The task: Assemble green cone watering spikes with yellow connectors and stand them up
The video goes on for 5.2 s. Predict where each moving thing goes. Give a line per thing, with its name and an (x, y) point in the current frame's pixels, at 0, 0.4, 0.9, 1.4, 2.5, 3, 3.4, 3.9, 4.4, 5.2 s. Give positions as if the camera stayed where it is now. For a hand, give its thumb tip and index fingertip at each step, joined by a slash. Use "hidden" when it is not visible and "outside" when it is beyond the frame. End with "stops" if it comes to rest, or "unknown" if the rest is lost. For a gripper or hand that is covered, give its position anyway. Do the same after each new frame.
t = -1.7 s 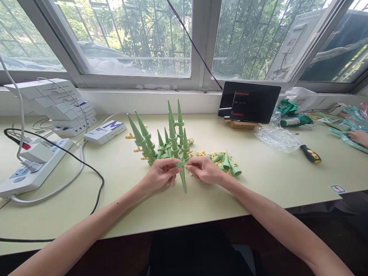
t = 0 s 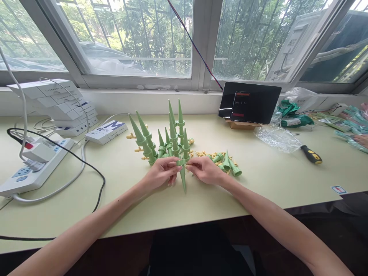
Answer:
yellow valve connector: (186, 166) (185, 167) (184, 171) stops
left hand: (182, 168)/(184, 164) (182, 165)/(182, 164) (182, 165)/(183, 171) (183, 168)/(183, 174) (182, 166)/(181, 172) (182, 166)/(180, 168) (180, 162)/(178, 165) (182, 166)/(180, 166) (177, 160)/(175, 162) (177, 162)/(177, 164)
right hand: (188, 167)/(191, 173) (186, 167)/(190, 174) (185, 168)/(192, 178) (184, 169)/(193, 178) (183, 169)/(198, 176) (184, 172)/(189, 176) (188, 163)/(188, 168) (189, 161)/(191, 168) (190, 160)/(193, 168) (205, 144)/(206, 149)

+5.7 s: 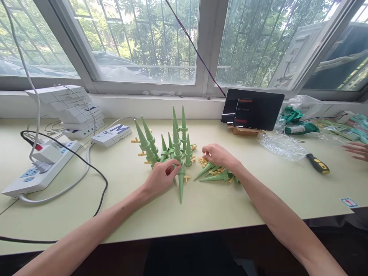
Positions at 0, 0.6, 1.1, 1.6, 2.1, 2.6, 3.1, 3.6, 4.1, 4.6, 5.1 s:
left hand: (180, 167)/(180, 169) (179, 168)/(179, 171) (179, 168)/(179, 171) (179, 168)/(179, 171) (179, 168)/(179, 171) (179, 168)/(178, 171) (179, 167)/(178, 172) (179, 167)/(178, 171) (179, 167)/(178, 171) (179, 167)/(178, 172) (183, 177)/(180, 177)
right hand: (204, 156)/(205, 157) (205, 156)/(206, 159) (206, 156)/(206, 158) (206, 156)/(206, 159) (207, 156)/(205, 159) (206, 156)/(205, 158) (206, 156)/(205, 159) (205, 156)/(204, 160) (205, 155)/(204, 160) (203, 152)/(203, 157) (188, 167)/(185, 171)

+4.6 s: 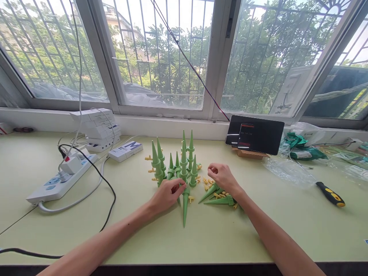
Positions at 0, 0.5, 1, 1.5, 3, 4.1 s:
green cone watering spike: (185, 205) (185, 205) (185, 205) (185, 205) (185, 205) (185, 195)
yellow valve connector: (191, 199) (191, 199) (191, 199) (191, 199) (191, 199) (191, 187)
left hand: (186, 185)/(184, 191) (189, 196)/(186, 196) (188, 196)/(187, 198) (185, 195)/(190, 192) (190, 194)/(188, 192) (186, 183)/(184, 184)
right hand: (209, 171)/(209, 176) (195, 186)/(192, 190) (192, 188)/(189, 193) (192, 186)/(189, 189) (200, 181)/(195, 184) (199, 187)/(196, 190)

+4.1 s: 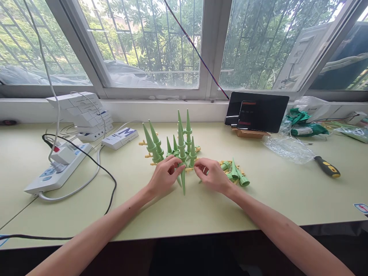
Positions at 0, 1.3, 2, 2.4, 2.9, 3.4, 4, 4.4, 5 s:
right hand: (197, 169)/(195, 172) (192, 171)/(192, 172) (191, 171)/(193, 177) (191, 174)/(192, 175) (190, 174)/(191, 173) (192, 172)/(193, 177) (191, 172)/(193, 175) (191, 172)/(192, 173) (193, 169)/(196, 177)

